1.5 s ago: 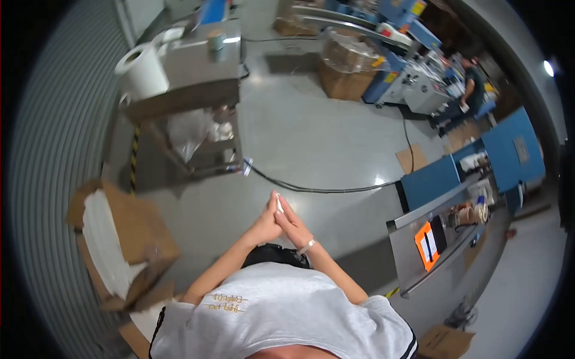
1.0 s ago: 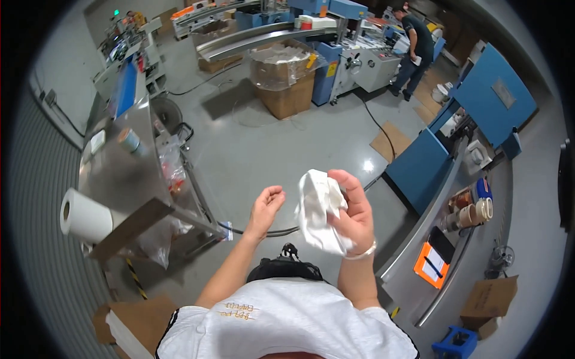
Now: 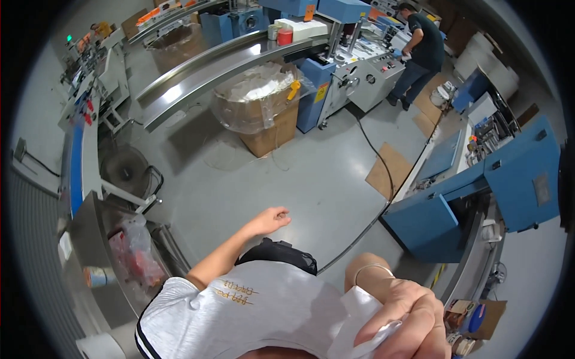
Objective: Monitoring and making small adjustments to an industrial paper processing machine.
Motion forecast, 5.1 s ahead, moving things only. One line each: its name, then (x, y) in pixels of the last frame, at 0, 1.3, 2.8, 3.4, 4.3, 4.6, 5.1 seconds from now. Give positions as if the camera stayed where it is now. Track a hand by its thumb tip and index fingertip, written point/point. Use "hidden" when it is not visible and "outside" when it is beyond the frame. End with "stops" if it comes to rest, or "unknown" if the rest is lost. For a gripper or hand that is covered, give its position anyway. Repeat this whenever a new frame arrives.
crumpled white tissue: (367, 328) hidden hidden hidden (362, 51) (315, 29) (284, 86)
left hand: (290, 221)/(288, 213) (286, 104)/(285, 104) (313, 94)/(310, 94) (320, 93)/(317, 93) (315, 94)/(313, 93) (302, 65)/(306, 68) (283, 83)/(286, 83)
right hand: outside (327, 26)/(312, 24) (361, 23)/(350, 15) (402, 24)/(399, 27) (357, 54)/(368, 48) (320, 35)/(317, 27) (296, 85)/(293, 77)

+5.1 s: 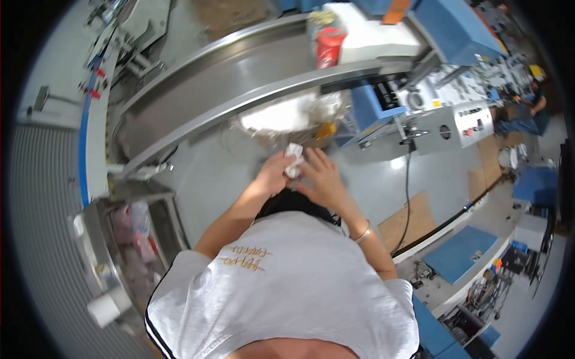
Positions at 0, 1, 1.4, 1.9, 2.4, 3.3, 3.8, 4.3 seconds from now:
red cylindrical can: (329, 47) (329, 47) (329, 47) (329, 47) (329, 47) (329, 47) (316, 48) (296, 55)
right hand: (302, 183)/(304, 164) (321, 241)/(329, 234) (317, 220)/(323, 216) (320, 201)/(327, 195) (316, 166)/(320, 160) (324, 69)/(323, 61) (349, 59)/(347, 50) (351, 55)/(349, 47)

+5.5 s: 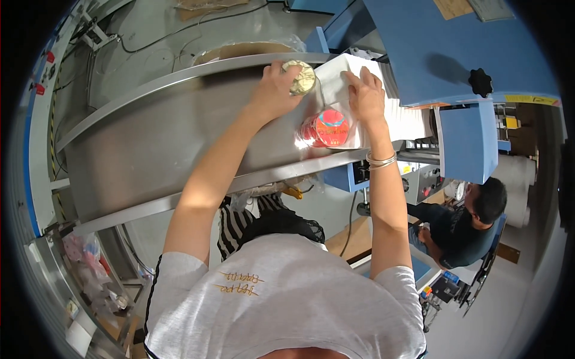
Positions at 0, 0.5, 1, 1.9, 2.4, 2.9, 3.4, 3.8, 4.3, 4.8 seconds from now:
gold foil-topped can: (297, 78) (318, 77) (320, 74) (316, 80) stops
left hand: (300, 95)/(300, 69) (319, 93)/(324, 68) (320, 93)/(325, 67) (319, 143)/(331, 116) (287, 152)/(285, 120) (215, 165)/(206, 146) (167, 160)/(166, 152) (155, 165)/(149, 153) (163, 189)/(156, 176) (140, 204)/(123, 188)
right hand: (354, 88)/(348, 74) (350, 97)/(356, 77) (343, 165)/(347, 154) (352, 158)/(347, 153) (340, 189)/(337, 183) (273, 230)/(272, 222) (265, 254)/(265, 248) (267, 263)/(262, 257) (268, 261)/(264, 256) (252, 281)/(252, 278)

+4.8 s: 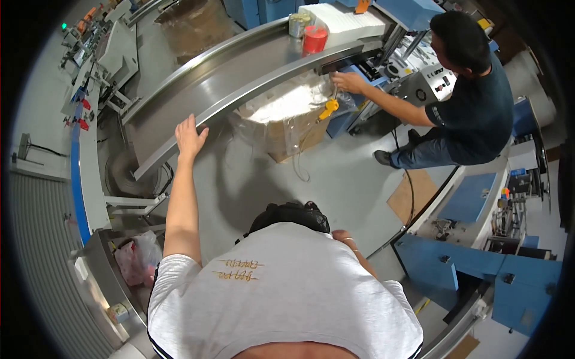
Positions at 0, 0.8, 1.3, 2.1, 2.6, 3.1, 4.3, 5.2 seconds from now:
left hand: (206, 129)/(192, 115) (212, 128)/(199, 110) (213, 128)/(200, 109) (211, 126)/(200, 114) (211, 127)/(203, 117) (209, 127)/(201, 118) (238, 81)/(233, 77) (238, 81)/(233, 82)
right hand: (332, 236)/(332, 235) (318, 258)/(315, 250) (314, 242)/(312, 237) (312, 241)/(312, 238) (307, 223)/(307, 221) (307, 228)/(306, 224) (305, 73)/(299, 65) (302, 56)/(299, 49)

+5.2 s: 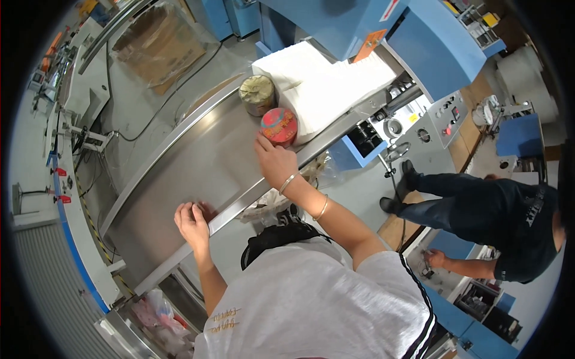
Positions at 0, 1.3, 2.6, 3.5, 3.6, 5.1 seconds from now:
gold foil-topped can: (257, 94) (253, 95) (257, 97) (257, 97) (257, 97) (220, 120)
left hand: (194, 208)/(190, 206) (265, 121)/(257, 101) (287, 155)/(277, 128) (213, 145)/(215, 143) (218, 141)/(219, 140) (231, 132)/(213, 114)
right hand: (266, 158)/(261, 146) (255, 187)/(255, 182) (295, 159)/(297, 145) (262, 188)/(252, 181) (267, 183)/(257, 176) (272, 86)/(262, 79)

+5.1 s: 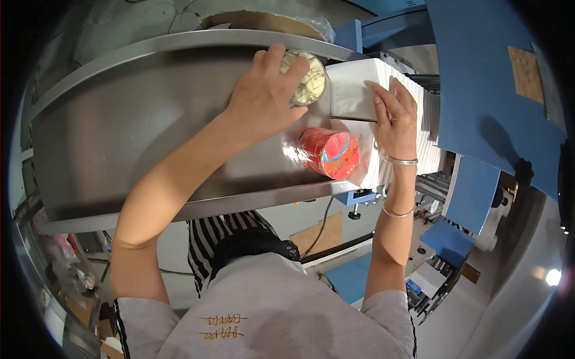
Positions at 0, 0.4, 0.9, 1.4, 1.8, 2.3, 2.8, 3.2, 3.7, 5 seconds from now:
folded white tissue sheet: (350, 90) (350, 90) (350, 90) (356, 85) (359, 83) (354, 82) (332, 78) (337, 73) (374, 74) (345, 81)
left hand: (297, 104)/(305, 64) (304, 102)/(313, 64) (313, 106)/(321, 65) (380, 81)/(356, 70) (377, 85)/(355, 69) (365, 80)/(354, 70) (336, 74)/(339, 65) (348, 76)/(339, 64) (362, 68)/(368, 79) (351, 76)/(350, 76)
right hand: (380, 102)/(380, 86) (376, 104)/(380, 85) (373, 105)/(378, 90) (394, 132)/(402, 116) (396, 137)/(403, 122) (384, 102)/(387, 89) (384, 97)/(384, 87) (381, 101)/(381, 91) (382, 93)/(384, 87) (499, 256)/(500, 251)

